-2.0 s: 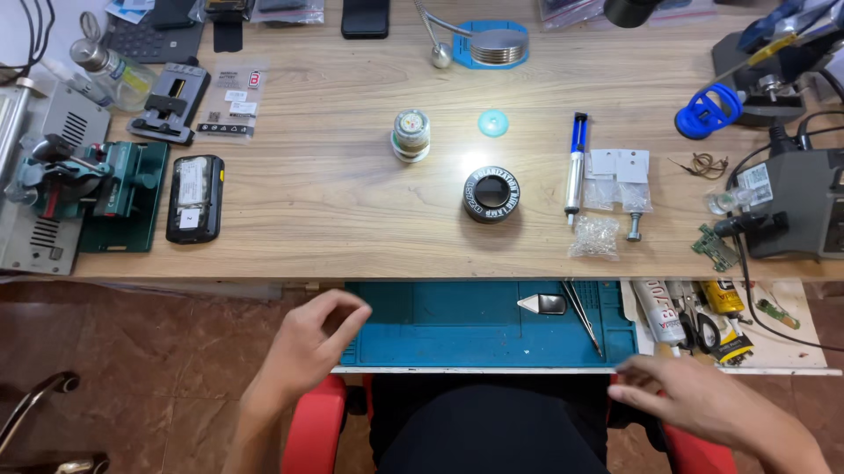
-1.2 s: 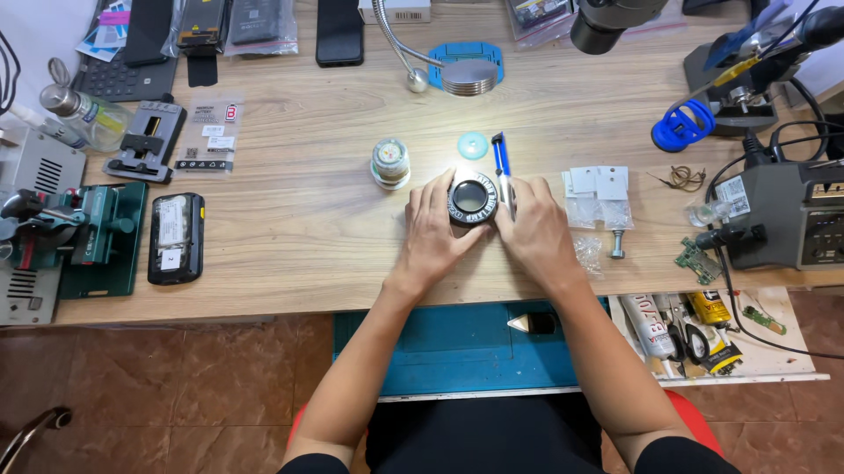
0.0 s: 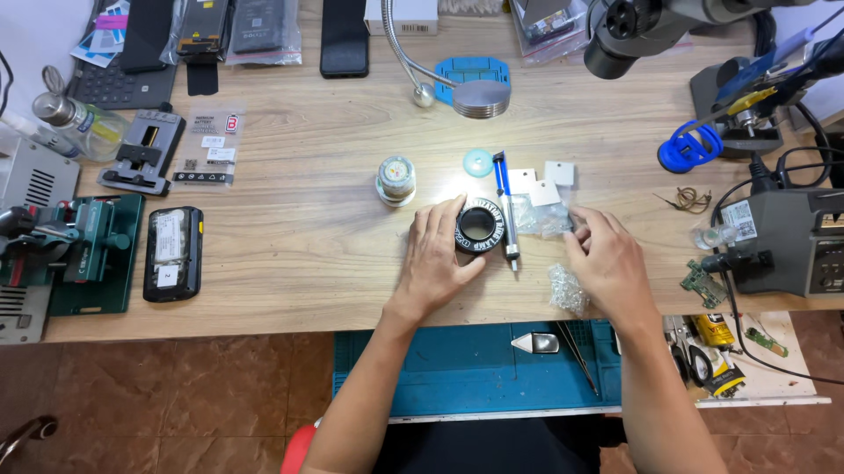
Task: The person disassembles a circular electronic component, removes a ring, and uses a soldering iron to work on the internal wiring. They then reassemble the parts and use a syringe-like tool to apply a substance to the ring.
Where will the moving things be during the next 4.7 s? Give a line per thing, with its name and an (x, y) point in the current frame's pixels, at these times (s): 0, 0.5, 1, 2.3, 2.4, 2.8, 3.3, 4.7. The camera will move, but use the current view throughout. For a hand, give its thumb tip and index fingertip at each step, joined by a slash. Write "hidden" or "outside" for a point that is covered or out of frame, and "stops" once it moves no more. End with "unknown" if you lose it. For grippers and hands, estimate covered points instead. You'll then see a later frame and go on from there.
clear bag of LEDs: (568, 288) (570, 252) hidden (576, 205) stops
small parts bag with white header card: (561, 186) (598, 166) (598, 166) (556, 139) (563, 133) (540, 184) (540, 190) (532, 158)
small parts bag with white header card: (547, 208) (547, 208) (545, 155) (545, 147) (545, 146) (545, 146) (545, 146) (573, 128)
small grey screwdriver: (575, 222) (634, 189) stops
right hand: (565, 237)/(572, 211) (559, 253)/(568, 227) (522, 205)/(529, 180) (546, 150)/(565, 124) (554, 139)/(569, 117) (542, 182)/(542, 146) (532, 187)/(533, 165) (580, 134)/(587, 130)

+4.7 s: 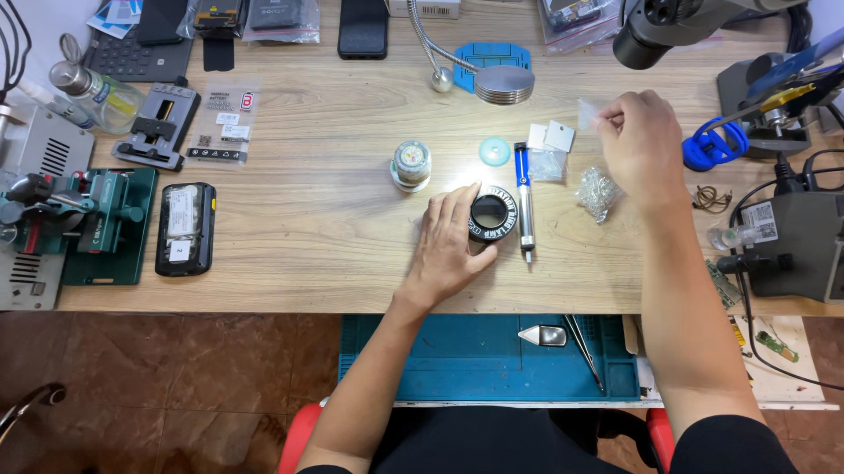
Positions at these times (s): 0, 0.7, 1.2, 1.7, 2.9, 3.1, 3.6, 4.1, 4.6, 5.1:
black ring lamp cover with white lettering: (491, 212) (492, 212) (491, 215) (469, 216) (470, 219) (476, 218) (484, 227) (495, 228) stops
plain black lamp housing ring: (491, 219) (492, 219) (477, 217) (454, 216) (458, 219) (463, 216) (470, 227) (480, 227) stops
blue and silver desoldering pump: (524, 200) (524, 200) (524, 200) (525, 190) (597, 210) (602, 203) stops
clear bag of LEDs: (596, 194) (601, 172) (581, 164) stops
small parts bag with white header card: (596, 118) (542, 143) stops
left hand: (494, 249)/(479, 183) (497, 248)/(471, 178) (503, 257)/(458, 178) (468, 233)/(447, 190) (473, 239)/(451, 194) (474, 234)/(460, 188) (472, 221)/(473, 197) (491, 239)/(478, 198) (487, 222)/(485, 199) (490, 222)/(481, 196)
right hand: (602, 126)/(608, 122) (581, 186)/(605, 145) (497, 238)/(499, 177) (513, 223)/(532, 200) (594, 240)/(614, 220) (539, 232)/(557, 201) (477, 269)/(483, 191) (486, 264)/(492, 195) (485, 253)/(491, 206) (488, 262)/(496, 190)

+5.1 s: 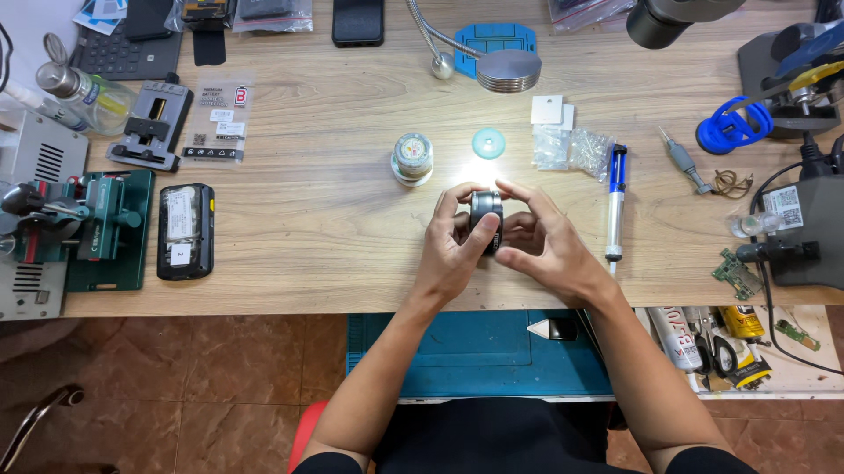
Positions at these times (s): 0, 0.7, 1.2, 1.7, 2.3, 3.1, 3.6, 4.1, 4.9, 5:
black ring lamp cover with white lettering: (497, 222) (505, 225) (502, 224) (505, 226) (514, 229) (503, 228) (527, 215) (536, 213) (527, 211) (528, 212)
plain black lamp housing ring: (481, 221) (489, 223) (486, 223) (488, 225) (498, 227) (477, 228) (468, 224) (463, 230) (462, 224) (458, 223)
left hand: (494, 217)/(484, 189) (505, 223)/(495, 191) (501, 225)/(490, 192) (504, 225)/(495, 191) (512, 246)/(502, 195) (478, 229)/(484, 199) (460, 214)/(478, 183) (428, 196)/(481, 193) (438, 195)/(468, 188) (469, 227)/(461, 186)
right hand: (493, 259)/(499, 182) (492, 266)/(500, 189) (494, 271)/(502, 178) (492, 272)/(501, 188) (500, 272)/(510, 195) (485, 267)/(503, 198) (533, 231)/(522, 176) (565, 188)/(525, 202) (550, 183)/(529, 180) (552, 183)/(528, 178)

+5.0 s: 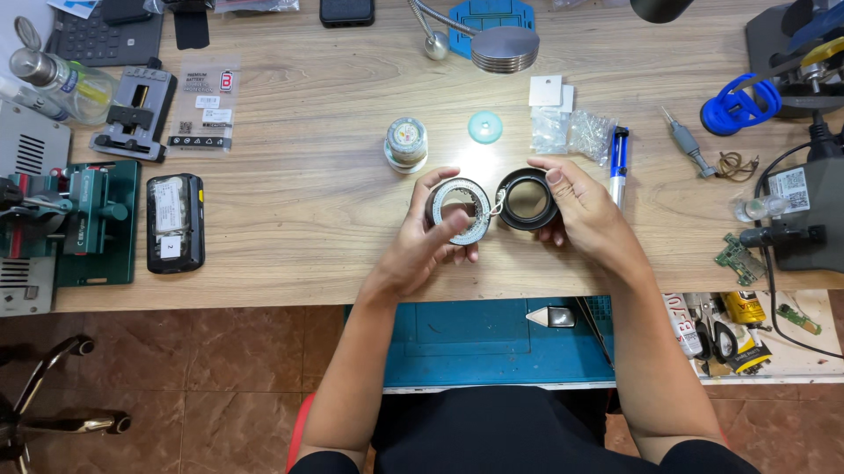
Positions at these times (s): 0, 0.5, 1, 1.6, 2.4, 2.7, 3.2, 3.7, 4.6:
plain black lamp housing ring: (455, 211) (458, 216) (470, 214) (476, 211) (476, 197) stops
white LED ring board: (460, 211) (463, 215) (480, 213) (484, 211) (485, 197) stops
left hand: (466, 216)/(458, 172) (479, 256)/(458, 179) (496, 262)/(475, 180) (491, 251)/(478, 175) (484, 228)/(477, 160) (484, 228)/(475, 161) (493, 226)/(485, 165) (504, 239)/(487, 164) (498, 234)/(475, 161)
right hand: (553, 168)/(527, 163) (521, 243)/(533, 164) (529, 244)/(542, 170) (482, 237)/(479, 231) (480, 221)/(478, 216) (480, 221)/(480, 217) (483, 209)/(482, 208) (481, 210)/(481, 211) (494, 182)/(489, 166)

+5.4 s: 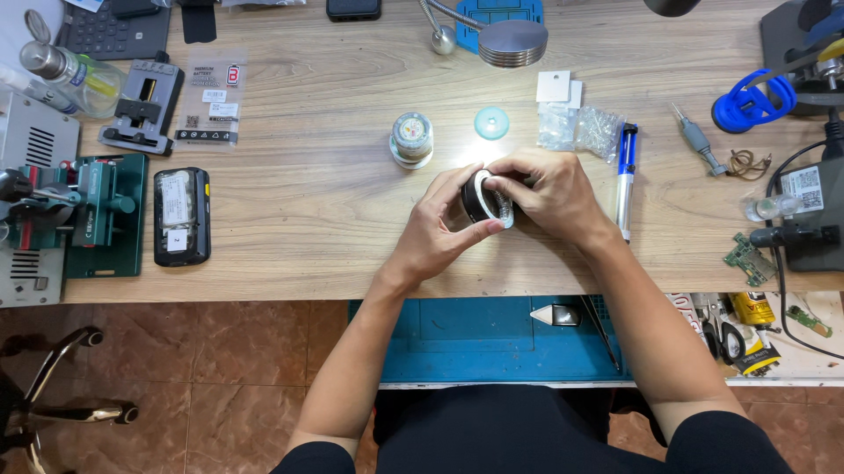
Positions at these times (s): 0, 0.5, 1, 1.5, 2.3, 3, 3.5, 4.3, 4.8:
left hand: (505, 229)/(484, 162) (507, 231)/(485, 164) (505, 235)/(484, 163) (500, 232)/(479, 165) (496, 227)/(477, 160) (501, 235)/(490, 157) (498, 248)/(490, 170) (494, 245)/(502, 181) (491, 241)/(492, 167)
right hand: (488, 178)/(483, 176) (488, 179)/(488, 171) (489, 182)/(488, 180) (483, 182)/(482, 167) (503, 186)/(503, 169) (496, 228)/(491, 219) (499, 237)/(492, 220) (483, 239)/(496, 236) (497, 235)/(496, 241)

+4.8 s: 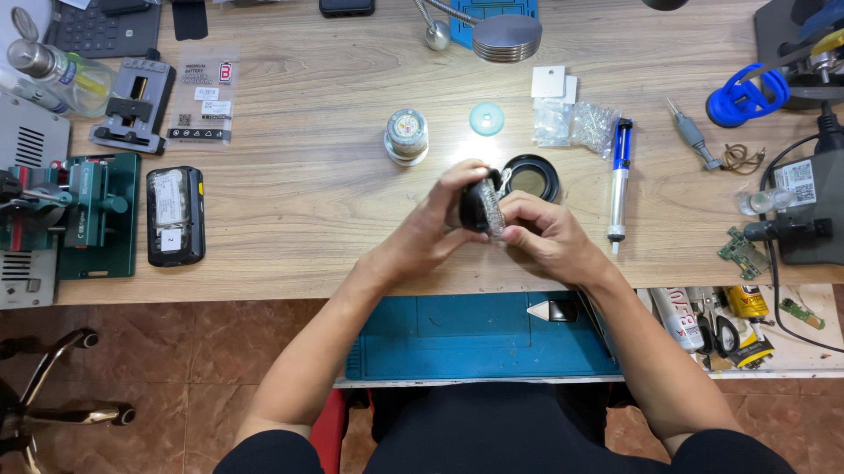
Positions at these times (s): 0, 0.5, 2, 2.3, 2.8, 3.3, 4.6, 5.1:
black ring lamp cover with white lettering: (530, 182) (530, 182) (522, 160) (524, 161) (534, 165) (539, 188) (507, 224) (506, 225)
plain black lamp housing ring: (476, 204) (467, 195) (423, 186) stops
white LED ring board: (492, 208) (500, 189) (492, 209) (491, 208) (486, 204) (483, 181) (490, 191) (492, 197)
left hand: (489, 237)/(488, 163) (490, 232)/(463, 165) (508, 239)/(482, 188) (510, 232)/(491, 172) (505, 228)/(486, 165) (497, 204)/(489, 156) (469, 207)/(494, 178) (491, 218)/(488, 175)
right hand: (494, 231)/(493, 237) (515, 210)/(510, 212) (536, 179)/(549, 142) (523, 192)/(543, 134) (520, 189)/(545, 124) (537, 211)/(553, 174) (479, 263)/(523, 193) (479, 262)/(528, 194)

